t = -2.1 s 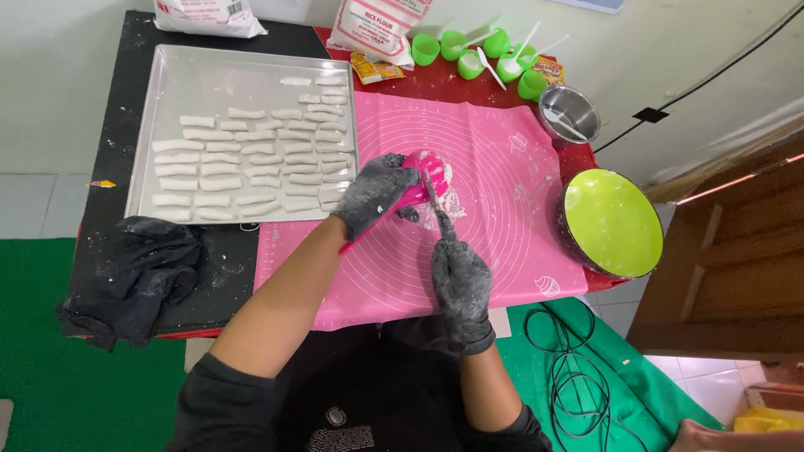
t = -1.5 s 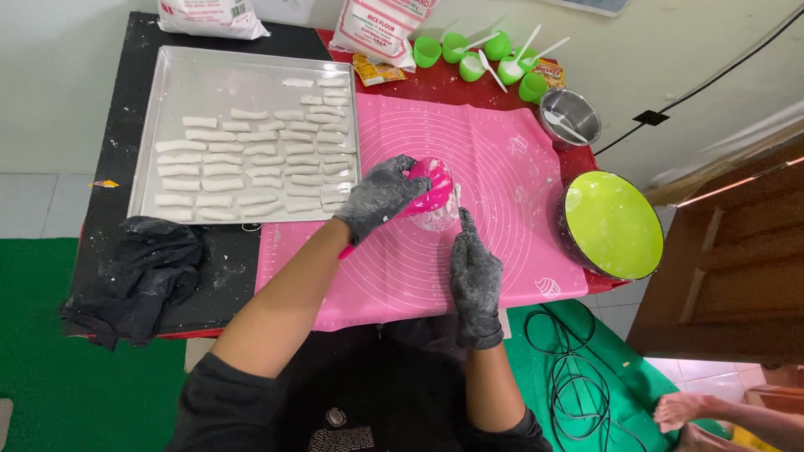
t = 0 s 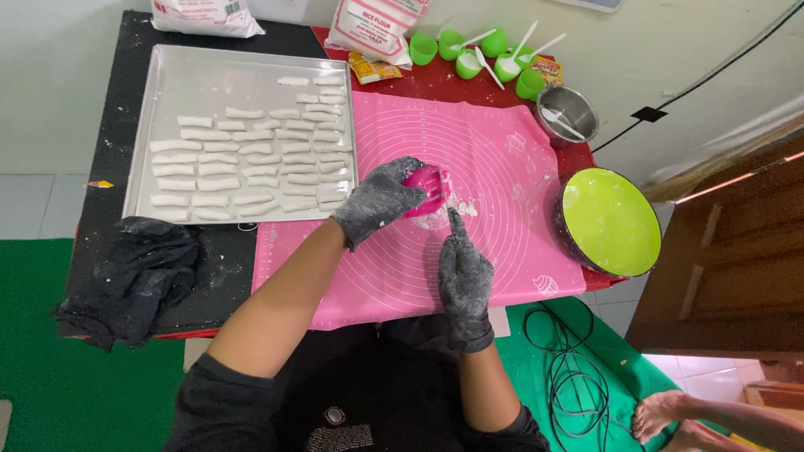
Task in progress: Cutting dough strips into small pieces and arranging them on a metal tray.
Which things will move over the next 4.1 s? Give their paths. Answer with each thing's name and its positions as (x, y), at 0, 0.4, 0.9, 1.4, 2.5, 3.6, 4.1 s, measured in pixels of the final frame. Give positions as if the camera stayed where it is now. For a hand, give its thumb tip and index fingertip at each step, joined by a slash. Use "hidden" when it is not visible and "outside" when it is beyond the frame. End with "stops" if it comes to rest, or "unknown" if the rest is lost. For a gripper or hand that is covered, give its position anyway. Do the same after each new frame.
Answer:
green-handled knife: (451, 208) (438, 217) (430, 208) (438, 208) (444, 205) (446, 210) (458, 217)
left hand: (430, 195)/(434, 169) (427, 190)/(433, 166) (423, 190)/(427, 164) (432, 188)/(437, 164) (423, 197)/(429, 172) (421, 181)/(421, 168) (419, 179)/(419, 169)
right hand: (449, 245)/(453, 216) (430, 250)/(432, 236) (425, 252)/(436, 241) (434, 249)/(440, 241) (438, 246)/(442, 234) (440, 250)/(448, 241) (456, 247)/(463, 219)

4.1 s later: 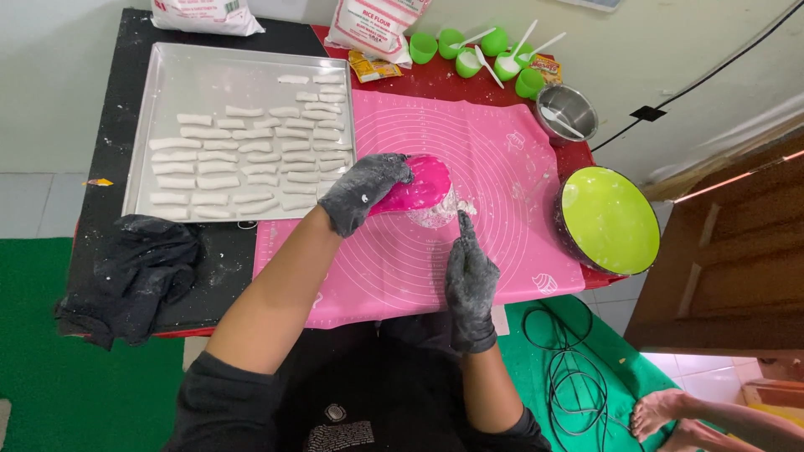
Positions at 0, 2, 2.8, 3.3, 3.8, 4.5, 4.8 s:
pink plastic rice paddle: (416, 187) (465, 158) (502, 213) (474, 215) (466, 211) (618, 223) (624, 237)
green-handled knife: (461, 213) (507, 208) stops
white dough scraps: (452, 206) (452, 206) (452, 206) (445, 203) (452, 204) (606, 210) (595, 232)
left hand: (420, 177)/(420, 168) (384, 139)/(386, 116) (454, 258)/(420, 184) (472, 262)/(434, 189) (477, 254)/(445, 184) (461, 254)/(427, 166) (447, 265)/(418, 177)
right hand: (456, 245)/(463, 218) (493, 190)/(496, 188) (524, 247)/(526, 236) (501, 246)/(499, 240) (489, 235)/(492, 231) (640, 261)/(647, 252) (638, 274)/(647, 256)

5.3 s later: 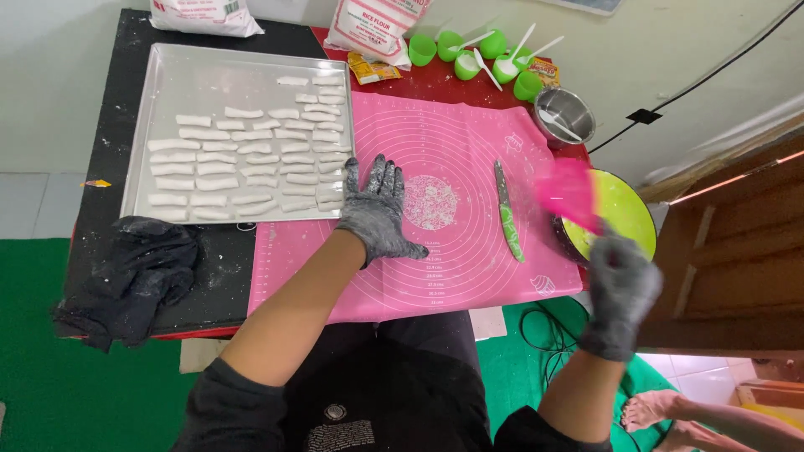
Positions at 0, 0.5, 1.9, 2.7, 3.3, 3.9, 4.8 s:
pink plastic rice paddle: (572, 197) (460, 204) (453, 221) (463, 206) (463, 235) (453, 225) (617, 230)
left hand: (428, 257)/(400, 173) (427, 262)/(401, 178) (435, 282)/(408, 193) (455, 283)/(422, 197) (463, 294)/(427, 206) (451, 291)/(428, 202) (452, 273)/(430, 178)
right hand: (600, 241)/(601, 230) (495, 230)/(486, 212) (487, 255)/(479, 238) (490, 240)/(490, 227) (492, 268)/(491, 253) (478, 257)/(476, 245) (634, 271)/(646, 256)

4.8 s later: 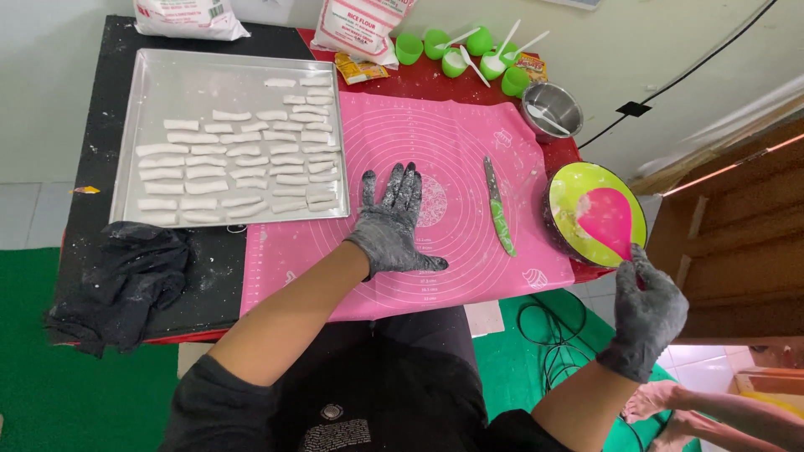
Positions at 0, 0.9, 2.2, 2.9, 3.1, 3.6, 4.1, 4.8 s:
pink plastic rice paddle: (608, 223) (599, 228) (436, 192) (456, 183) (453, 192) (459, 226) (433, 233) (431, 224)
left hand: (445, 271)/(421, 177) (429, 286)/(402, 198) (434, 286)/(399, 201) (432, 286)/(399, 197) (434, 288)/(401, 198) (421, 287)/(393, 196) (420, 291)/(397, 201) (432, 290)/(406, 200)
right hand: (625, 263)/(637, 248) (621, 266)/(627, 247) (475, 219)/(472, 210) (486, 222)/(485, 215) (485, 226)/(485, 221) (485, 260)/(481, 241) (453, 263)/(456, 258) (462, 252)/(460, 237)

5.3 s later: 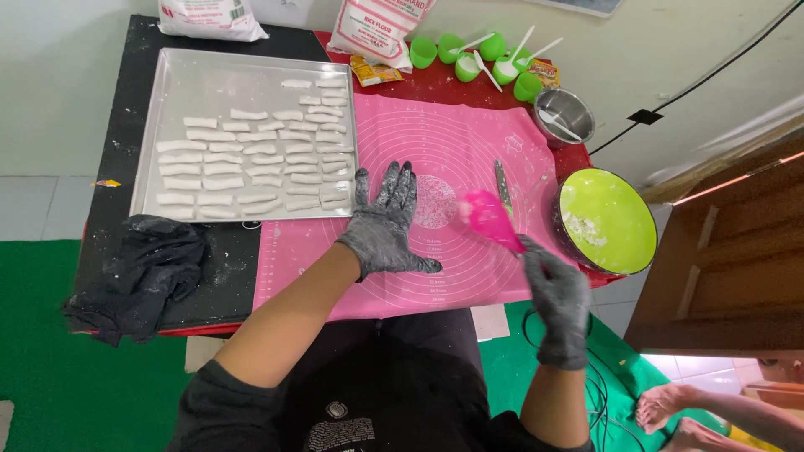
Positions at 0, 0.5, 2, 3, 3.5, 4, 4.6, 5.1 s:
pink plastic rice paddle: (490, 218) (634, 231) (466, 168) (463, 159) stops
lime green bowl with black outside: (607, 222) (607, 222) (607, 222) (600, 218) (443, 201) (425, 203) (422, 205) (426, 210)
white dough scraps: (587, 230) (587, 230) (587, 230) (577, 226) (431, 216) (413, 221) stops
small clear plastic scrap: hidden hidden hidden hidden (399, 230) (390, 232) (423, 192) (429, 215)
left hand: (454, 271)/(420, 181) (435, 233)/(419, 177) (419, 196)/(417, 191) (399, 170)/(392, 167) (403, 164)/(398, 173) (383, 165)/(382, 167) (382, 167)/(378, 168) (380, 180)/(375, 182)
right hand: (524, 257)/(525, 250) (644, 267)/(652, 257) (492, 200)/(488, 185) (561, 248)/(568, 245) (451, 274)/(439, 266) (400, 219)/(403, 198) (436, 187)/(438, 181) (446, 211)/(446, 207)

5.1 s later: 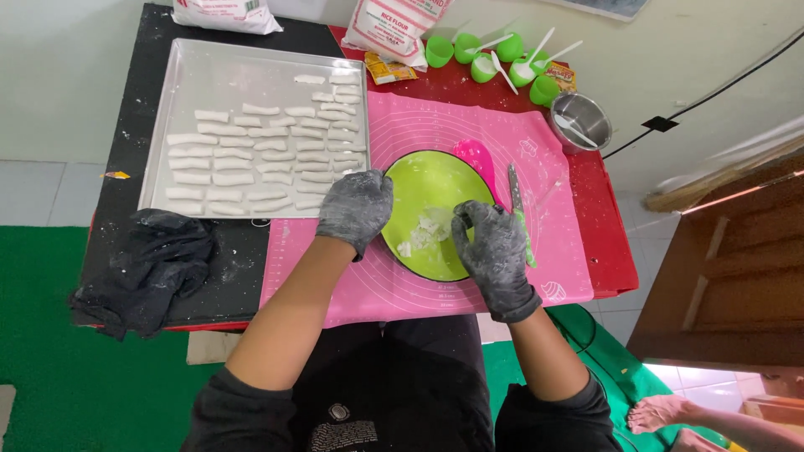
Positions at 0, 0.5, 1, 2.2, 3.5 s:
small clear plastic scrap: (438, 218) (489, 183) (520, 179) stops
left hand: (389, 181)/(384, 182) (394, 203)/(383, 181) (387, 211)/(384, 187) (387, 213)/(388, 190) (378, 216)/(384, 208)
right hand: (456, 216)/(456, 211) (502, 190)/(503, 179) (490, 204)/(486, 195) (433, 243)/(432, 230) (587, 137)/(597, 139)

